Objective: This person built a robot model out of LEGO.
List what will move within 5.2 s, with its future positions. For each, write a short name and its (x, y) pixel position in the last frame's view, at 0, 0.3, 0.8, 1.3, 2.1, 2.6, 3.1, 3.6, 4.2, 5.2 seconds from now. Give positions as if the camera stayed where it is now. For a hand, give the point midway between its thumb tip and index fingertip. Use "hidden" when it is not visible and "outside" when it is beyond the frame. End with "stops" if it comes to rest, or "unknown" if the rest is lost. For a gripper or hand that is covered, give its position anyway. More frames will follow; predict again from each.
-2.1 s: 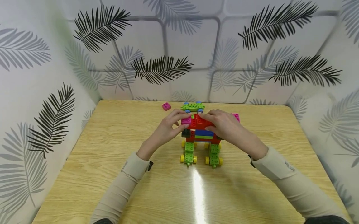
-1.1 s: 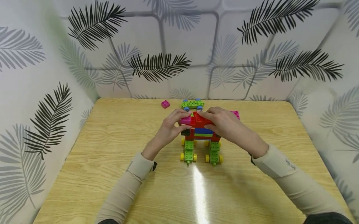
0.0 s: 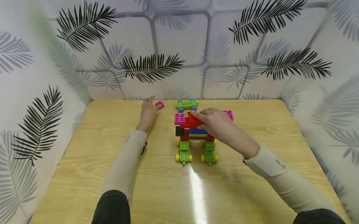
pink square brick: (160, 105) (161, 105) (163, 111) (170, 109) (175, 117) stops
left hand: (161, 102) (165, 103) (167, 109) (174, 108) (180, 117) stops

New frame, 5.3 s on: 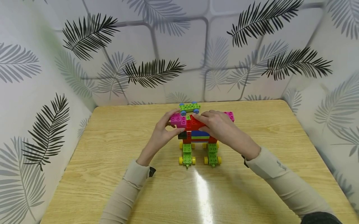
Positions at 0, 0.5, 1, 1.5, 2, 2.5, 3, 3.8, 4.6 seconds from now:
multicolored LEGO robot model on yellow wheels: (200, 138) (199, 139) (196, 139) (194, 141) (192, 142) (188, 145) stops
pink square brick: (182, 122) (182, 123) (179, 124) (176, 127) (173, 129) (168, 130) stops
pink square brick: (176, 119) (175, 120) (171, 121) (168, 124) (165, 125) (160, 127) stops
left hand: (183, 119) (183, 119) (180, 120) (177, 122) (174, 123) (169, 125) (169, 128) (172, 131) (176, 132)
right hand: (195, 123) (195, 123) (192, 124) (195, 118) (205, 107) (205, 108) (199, 114) (193, 116) (194, 119)

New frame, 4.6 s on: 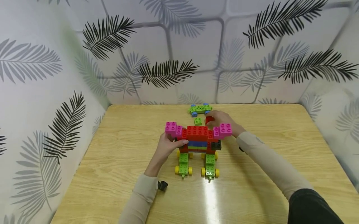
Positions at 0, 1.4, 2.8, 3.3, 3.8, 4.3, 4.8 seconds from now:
red square brick: (210, 120) (198, 126) stops
right hand: (205, 120) (195, 128) (196, 131) (195, 129) (195, 129) (200, 110) (200, 116)

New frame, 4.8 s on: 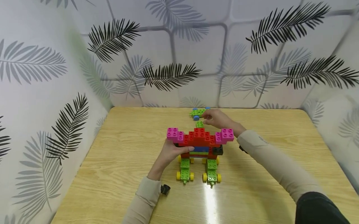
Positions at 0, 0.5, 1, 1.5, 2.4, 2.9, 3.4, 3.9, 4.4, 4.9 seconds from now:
lime green square brick: (200, 124) (200, 124) (200, 124) (203, 120) (214, 108) (211, 106) (204, 115) (202, 121) (200, 123) (200, 124)
right hand: (202, 120) (197, 122) (200, 123) (201, 120) (210, 109) (208, 106) (202, 116) (199, 122) (197, 124) (197, 125)

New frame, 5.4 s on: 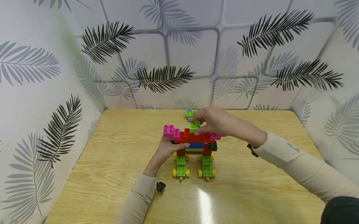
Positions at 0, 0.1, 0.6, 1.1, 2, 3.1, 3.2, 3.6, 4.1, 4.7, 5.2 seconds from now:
green car base with blue wheels: (192, 114) (192, 114) (192, 114) (192, 114) (192, 114) (193, 115) (193, 115) (195, 116) (198, 115) (204, 114) (206, 112)
right hand: (192, 128) (192, 128) (193, 129) (192, 129) (199, 110) (193, 115) (194, 115) (195, 116) (197, 115) (203, 112) (205, 111)

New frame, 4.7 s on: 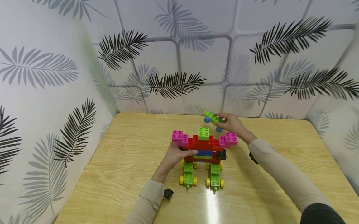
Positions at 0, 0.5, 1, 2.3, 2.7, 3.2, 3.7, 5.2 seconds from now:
green car base with blue wheels: (214, 119) (217, 118) (220, 113) (213, 116) (209, 124) (206, 126) stops
right hand: (213, 119) (215, 118) (218, 113) (212, 116) (207, 123) (204, 126) stops

